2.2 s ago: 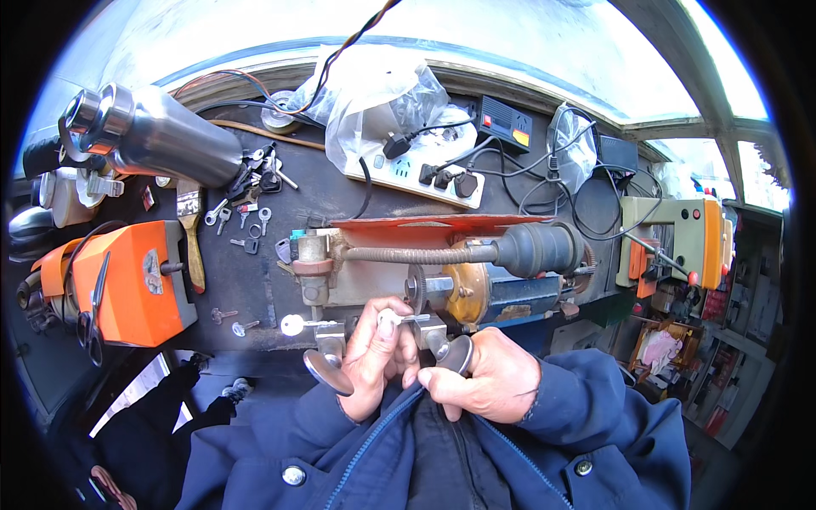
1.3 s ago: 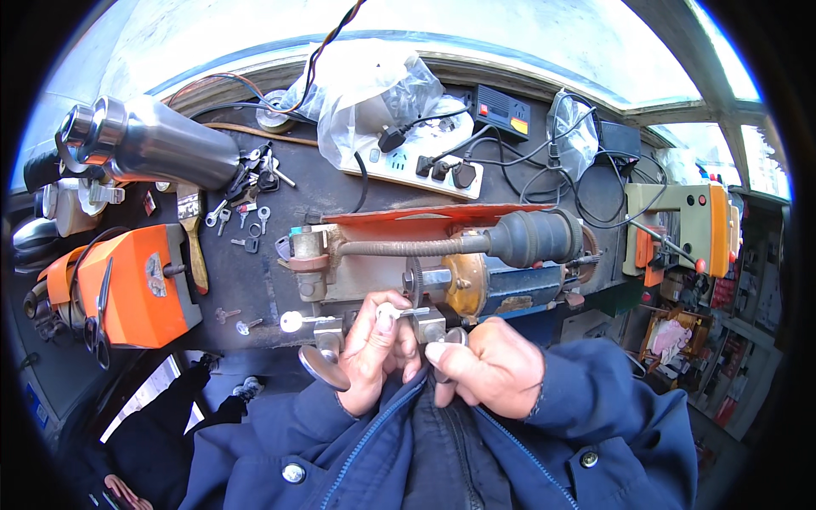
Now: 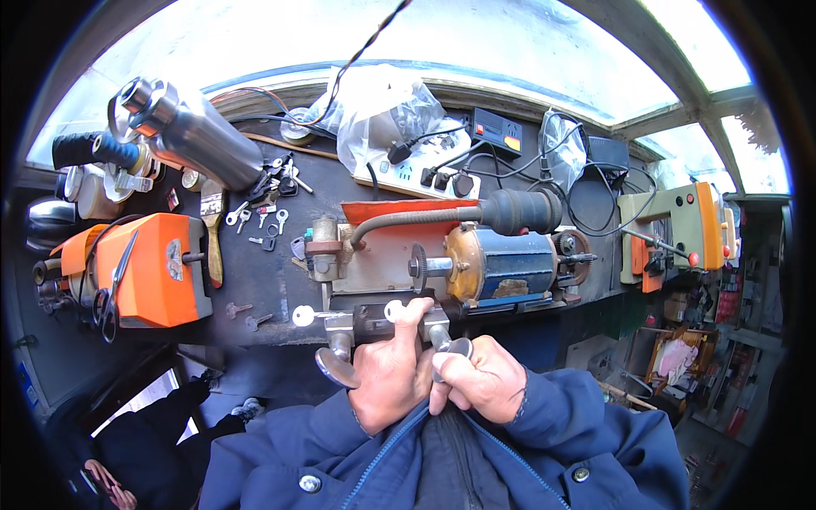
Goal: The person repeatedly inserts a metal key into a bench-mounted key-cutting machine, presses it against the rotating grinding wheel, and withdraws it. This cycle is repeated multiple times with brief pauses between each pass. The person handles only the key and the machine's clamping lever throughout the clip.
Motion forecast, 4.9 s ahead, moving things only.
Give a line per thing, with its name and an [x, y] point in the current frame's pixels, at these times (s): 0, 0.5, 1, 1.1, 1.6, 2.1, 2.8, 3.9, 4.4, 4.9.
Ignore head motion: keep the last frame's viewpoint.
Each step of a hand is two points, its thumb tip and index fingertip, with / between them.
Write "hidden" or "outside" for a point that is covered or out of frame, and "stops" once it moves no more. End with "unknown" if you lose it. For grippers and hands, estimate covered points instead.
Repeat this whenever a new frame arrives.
round metal clamp knob: [453, 356] [468, 345] [465, 351] [464, 353] [465, 333] [461, 321] [455, 327] stops
left hand: [438, 354]/[425, 300] [438, 337]/[430, 298] [441, 339]/[437, 299] [442, 339]/[435, 294] [431, 358]/[422, 306] [404, 358]/[409, 347] [371, 354]/[378, 341] [328, 344]/[363, 328] [324, 340]/[359, 324] [339, 340]/[368, 333]
right hand: [444, 362]/[433, 407] [444, 363]/[468, 375] [474, 334]/[463, 380] [476, 330]/[460, 382] [479, 310]/[455, 370] [477, 297]/[449, 363] [491, 289]/[413, 341] [469, 293]/[414, 347] [468, 298]/[417, 349] [477, 291]/[416, 345]

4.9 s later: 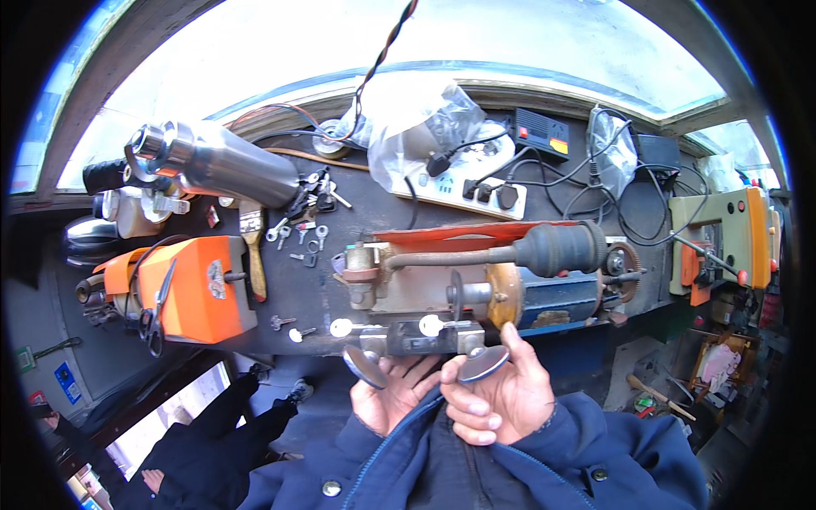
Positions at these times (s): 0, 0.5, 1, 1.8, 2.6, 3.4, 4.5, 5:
round metal clamp knob: [483, 363] [483, 364] [482, 363] [478, 363] [475, 363] [476, 362] [469, 360] [467, 362]
left hand: [378, 357]/[408, 350] [386, 356]/[392, 379] [385, 360]/[398, 377] [395, 380]/[391, 392] [402, 379]/[389, 393] stops
right hand: [515, 319]/[447, 377] [520, 321]/[447, 375] [523, 322]/[448, 373] [515, 323]/[441, 373] [513, 325]/[437, 369] [518, 321]/[439, 372] [506, 321]/[428, 368] [506, 323]/[426, 371]

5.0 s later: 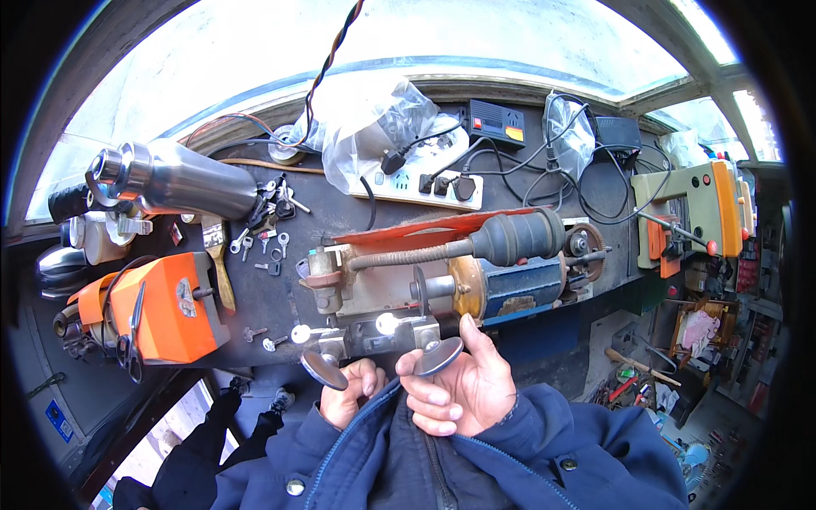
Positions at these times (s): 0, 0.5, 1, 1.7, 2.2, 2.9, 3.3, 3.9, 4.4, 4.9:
round metal clamp knob: [324, 370] [324, 370] [324, 370] [324, 370] [324, 370] [324, 370] [310, 362] [305, 366] [294, 364] [283, 358]
key machine clamp carriage: [376, 338] [375, 338] [374, 339] [371, 337] [369, 337] [360, 337] stops
left hand: [378, 381]/[365, 391] [377, 381]/[364, 392] [375, 380]/[362, 393] [370, 382]/[357, 392] [355, 394]/[343, 397] [311, 368]/[305, 356] [322, 337]/[321, 317] [324, 332]/[327, 317] [324, 344]/[331, 327] [325, 348]/[329, 328]
right hand: [473, 313]/[399, 368] [471, 313]/[398, 367] [469, 314]/[395, 368] [466, 313]/[396, 366] [460, 315]/[396, 365] [381, 404]/[365, 396] [328, 373]/[344, 341] [330, 365]/[327, 325] [353, 386]/[325, 355] [319, 399]/[340, 346]

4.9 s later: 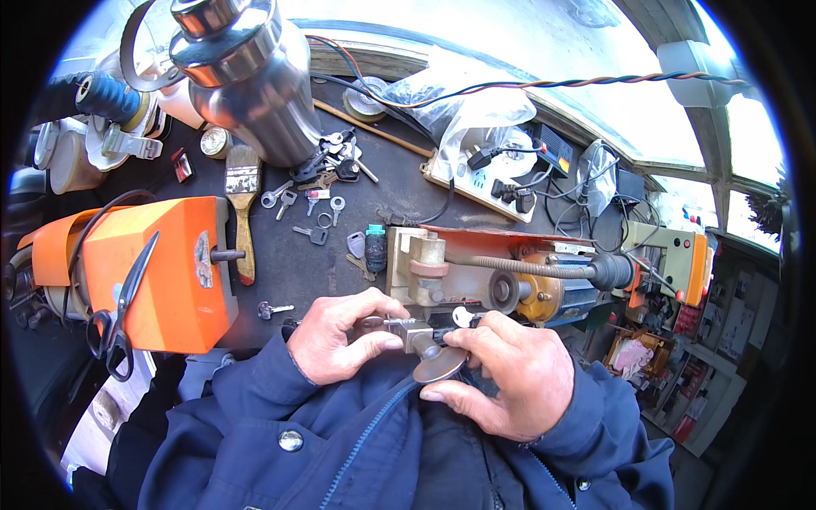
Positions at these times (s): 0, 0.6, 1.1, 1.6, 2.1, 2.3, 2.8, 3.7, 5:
round metal clamp knob: [533, 345] [533, 345] [533, 345] [533, 345] [510, 351] [506, 351] [522, 347] hidden [530, 349]
round metal clamp knob: [440, 365] [434, 357] [432, 349] [438, 367] [465, 380] stops
left hand: [395, 339]/[402, 318] [392, 339]/[402, 317] [392, 341]/[399, 316] [359, 361]/[362, 361] [440, 367]/[424, 312] [451, 332]/[434, 287] [455, 313]/[458, 295] [450, 313]/[457, 308] [460, 308]/[472, 302]
right hand: [434, 401]/[459, 343] [429, 374]/[462, 386] [428, 360]/[448, 395] [451, 360]/[422, 414] [509, 325]/[488, 375] [494, 327]/[483, 377] [485, 335]/[499, 379] [511, 357]/[502, 343] [517, 354]/[520, 350]

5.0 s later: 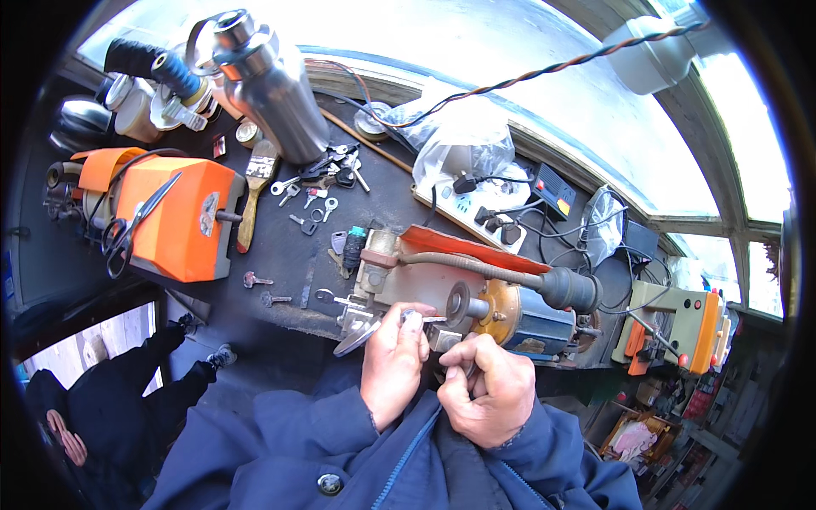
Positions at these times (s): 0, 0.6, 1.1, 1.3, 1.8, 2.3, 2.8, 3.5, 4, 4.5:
silver key blank: [416, 317] [420, 314] [416, 321] [420, 324] [406, 319] [410, 317] [408, 316] [409, 321] [433, 327] [433, 325]
round metal clamp knob: [467, 361] [466, 354] [468, 354] [467, 352] [448, 351] [451, 349] [451, 338] [441, 370] [469, 378] [474, 371]
key machine clamp carriage: [398, 330] [399, 329] [398, 330] [397, 331] [384, 325] [389, 321] [390, 320] [392, 327] [416, 336] [418, 335]
left hand: [417, 316]/[433, 315] [421, 313]/[438, 316] [419, 320]/[435, 318] [419, 326]/[434, 320] [410, 321]/[426, 317] [411, 318]/[427, 318] [410, 320]/[425, 321] [413, 328]/[425, 323] [436, 334]/[445, 323] [438, 331]/[445, 325]
right hand: [455, 366]/[456, 360] [456, 373]/[455, 364] [458, 376]/[476, 323] [462, 378]/[473, 325] [457, 371]/[449, 333] [436, 379]/[453, 350] [444, 361]/[455, 379] [446, 361]/[412, 405] [470, 369]/[441, 393] [481, 363]/[448, 394]

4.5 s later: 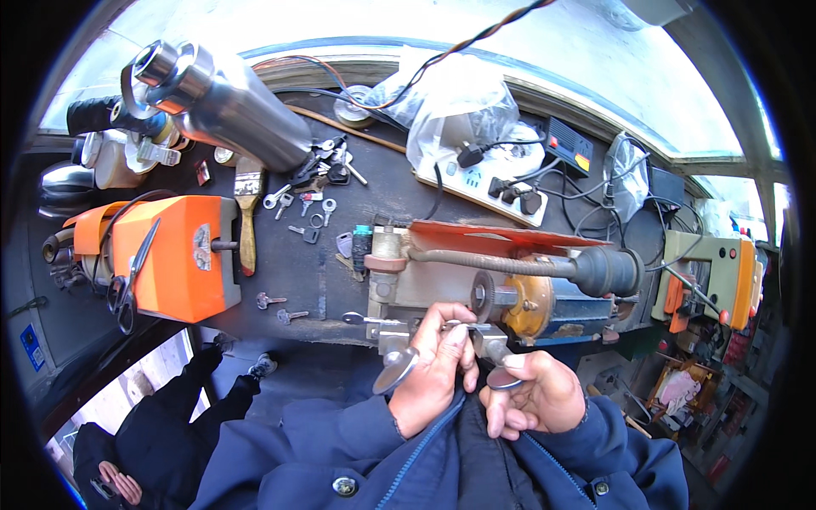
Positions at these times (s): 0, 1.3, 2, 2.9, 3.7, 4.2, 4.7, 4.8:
silver key blank: [458, 325] [473, 324] [475, 324] [469, 324] [477, 342] [463, 346] stops
round metal clamp knob: [506, 376] [512, 364] [508, 364] [495, 379] [488, 404] [498, 394] stops
left hand: [465, 327]/[472, 319] [463, 326]/[466, 317] [462, 327]/[462, 315] [461, 335]/[459, 307] [473, 370]/[478, 326] [485, 367]/[482, 325] [481, 366]/[476, 324] [480, 367]/[475, 324]
right hand: [515, 359]/[482, 396] [483, 372]/[468, 392] [485, 376]/[500, 403] [504, 353]/[465, 418] [496, 386]/[467, 440] [491, 391]/[485, 425] [507, 371]/[483, 431] [510, 373]/[494, 437]

